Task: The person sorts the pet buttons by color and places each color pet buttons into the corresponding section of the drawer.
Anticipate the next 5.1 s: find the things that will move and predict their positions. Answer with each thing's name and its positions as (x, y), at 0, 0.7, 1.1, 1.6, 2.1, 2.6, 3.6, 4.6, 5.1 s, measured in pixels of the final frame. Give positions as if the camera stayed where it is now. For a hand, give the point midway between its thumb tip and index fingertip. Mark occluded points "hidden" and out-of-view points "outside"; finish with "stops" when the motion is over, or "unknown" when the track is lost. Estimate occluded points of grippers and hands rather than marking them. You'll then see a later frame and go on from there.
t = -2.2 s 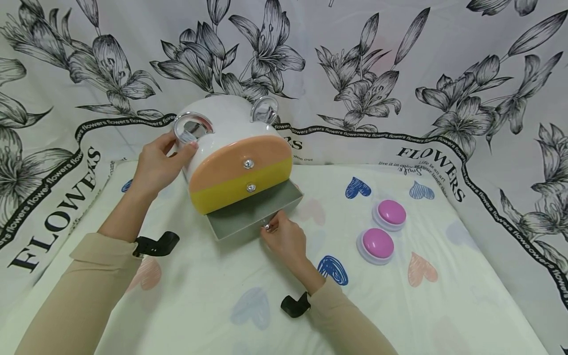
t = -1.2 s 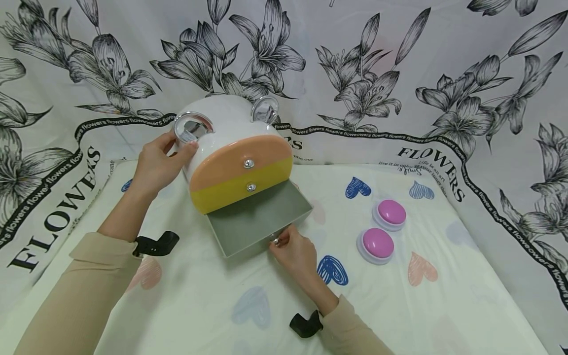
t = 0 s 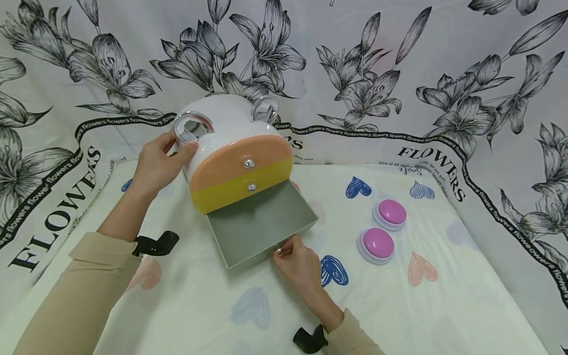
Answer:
pink pet button: (377, 245) (377, 245) (377, 245) (377, 245) (377, 244) (377, 244) (373, 235) (331, 205) (297, 206)
right hand: (273, 255) (280, 251) (311, 239) (353, 230) (373, 238) (376, 243) (371, 232) (328, 204) (292, 203)

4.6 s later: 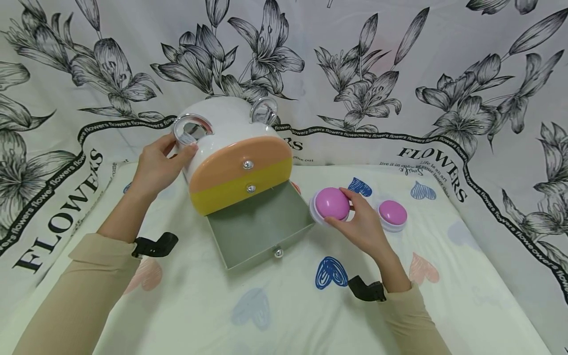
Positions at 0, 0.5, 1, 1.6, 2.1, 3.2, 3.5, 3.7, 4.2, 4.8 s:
pink pet button: (330, 206) (296, 206) (271, 211) (257, 214) stops
right hand: (327, 205) (291, 204) (265, 210) (252, 213) (249, 212) (253, 205) (264, 201) (280, 194) (329, 185) (382, 191)

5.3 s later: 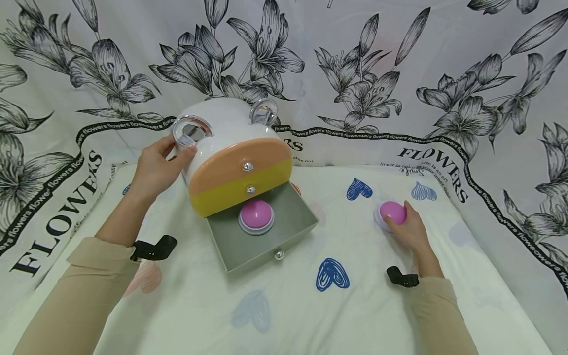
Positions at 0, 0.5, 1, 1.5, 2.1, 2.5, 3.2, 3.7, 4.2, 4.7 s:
pink pet button: (390, 215) (392, 215) (389, 215) (375, 205) (346, 197) (319, 198) (288, 212) (285, 216) (282, 220) (278, 222)
right hand: (392, 208) (392, 212) (390, 209) (374, 201) (344, 194) (316, 195) (282, 208) (277, 215) (274, 221) (270, 221)

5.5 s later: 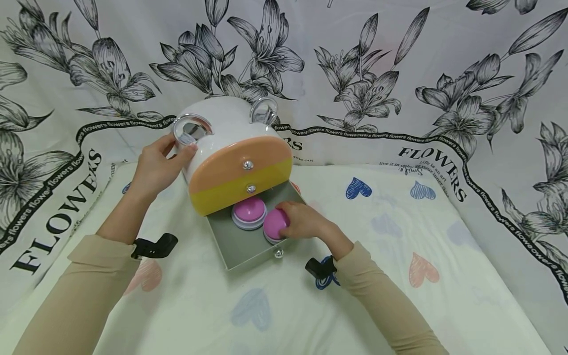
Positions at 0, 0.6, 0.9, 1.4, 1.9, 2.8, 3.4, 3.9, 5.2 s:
gray-green drawer: (261, 228) (261, 228) (261, 228) (261, 228) (261, 228) (261, 228) (259, 222) (255, 217) (250, 206)
right hand: (271, 220) (272, 211) (277, 214) (285, 239) (279, 256) (272, 255) (268, 247) (261, 233) (248, 213)

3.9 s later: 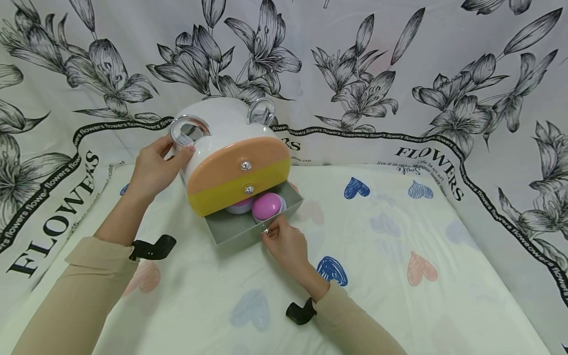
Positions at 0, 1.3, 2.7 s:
gray-green drawer: (253, 217) (248, 207) (247, 206)
right hand: (259, 234) (246, 213) (245, 212)

